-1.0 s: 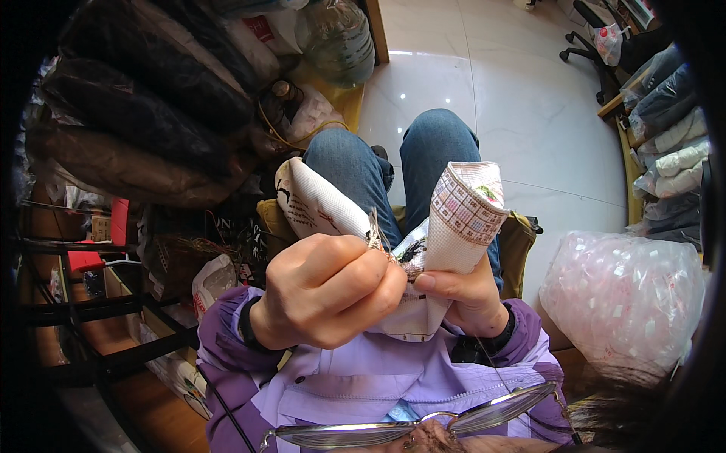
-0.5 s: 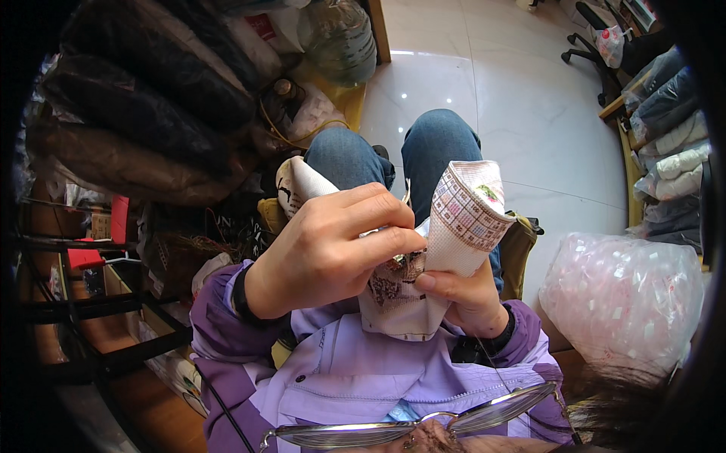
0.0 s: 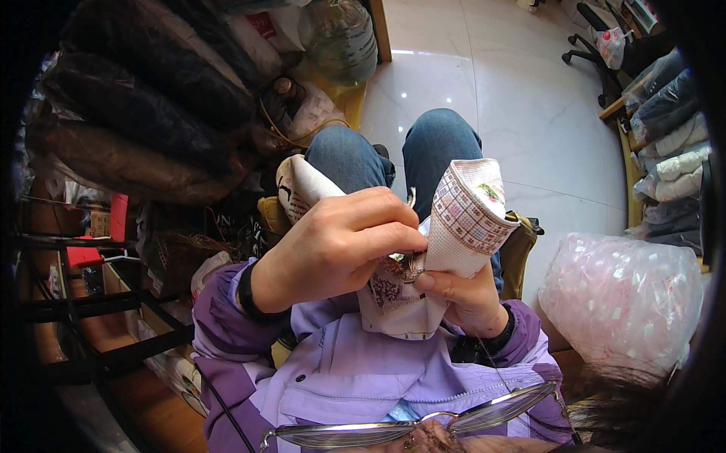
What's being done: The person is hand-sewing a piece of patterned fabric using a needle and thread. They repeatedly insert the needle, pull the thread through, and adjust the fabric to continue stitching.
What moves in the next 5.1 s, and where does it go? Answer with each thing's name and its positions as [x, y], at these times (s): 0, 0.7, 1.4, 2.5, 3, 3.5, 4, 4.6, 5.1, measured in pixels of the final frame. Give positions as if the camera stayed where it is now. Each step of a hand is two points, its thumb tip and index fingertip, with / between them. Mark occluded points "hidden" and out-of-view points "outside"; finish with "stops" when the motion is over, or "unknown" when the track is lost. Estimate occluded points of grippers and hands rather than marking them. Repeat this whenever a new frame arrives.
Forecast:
white patterned cross-stitch fabric: [413, 263] [413, 262] [428, 255] [414, 261] stops
needle with beige thread: [412, 206] [401, 211] [400, 232] [362, 253] [369, 248] [373, 248] [383, 250] [388, 251] [400, 263]
left hand: [393, 244]/[418, 241] [391, 247]/[406, 240] [400, 282]/[418, 277] [359, 291]/[397, 280] [364, 288]/[402, 272] [366, 290]/[402, 272] [379, 266]/[388, 260] [376, 263]/[382, 257] [376, 267]/[392, 259]

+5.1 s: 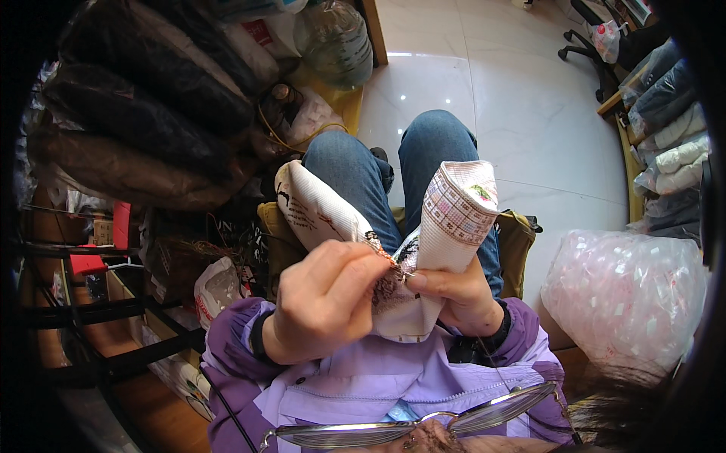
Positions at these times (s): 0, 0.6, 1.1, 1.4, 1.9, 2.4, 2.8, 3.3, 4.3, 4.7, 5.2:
white patterned cross-stitch fabric: [408, 260] [445, 240] [408, 261] [409, 263] [409, 263] [411, 259] [412, 257] [411, 259] stops
needle with beige thread: [392, 263] [327, 216] [249, 157] [350, 245] [360, 243] [373, 258] [372, 256] [372, 252] [373, 247] stops
left hand: [370, 268]/[384, 259] [428, 284]/[428, 262] [261, 213]/[257, 189] [357, 284]/[383, 271] [355, 284]/[393, 270] [386, 301]/[404, 278] [392, 294]/[408, 279] [391, 290]/[401, 291] [404, 273]/[372, 298] [406, 279]/[386, 297] [409, 277]/[387, 297]
right hand: [413, 282]/[406, 240] [419, 280]/[413, 236] [417, 278]/[412, 236] [417, 279]/[413, 235] [419, 279]/[415, 234] [421, 276]/[421, 234] [420, 273]/[422, 231] [424, 267]/[409, 238] [419, 263]/[404, 241] [424, 255]/[407, 232] [424, 255]/[405, 236]

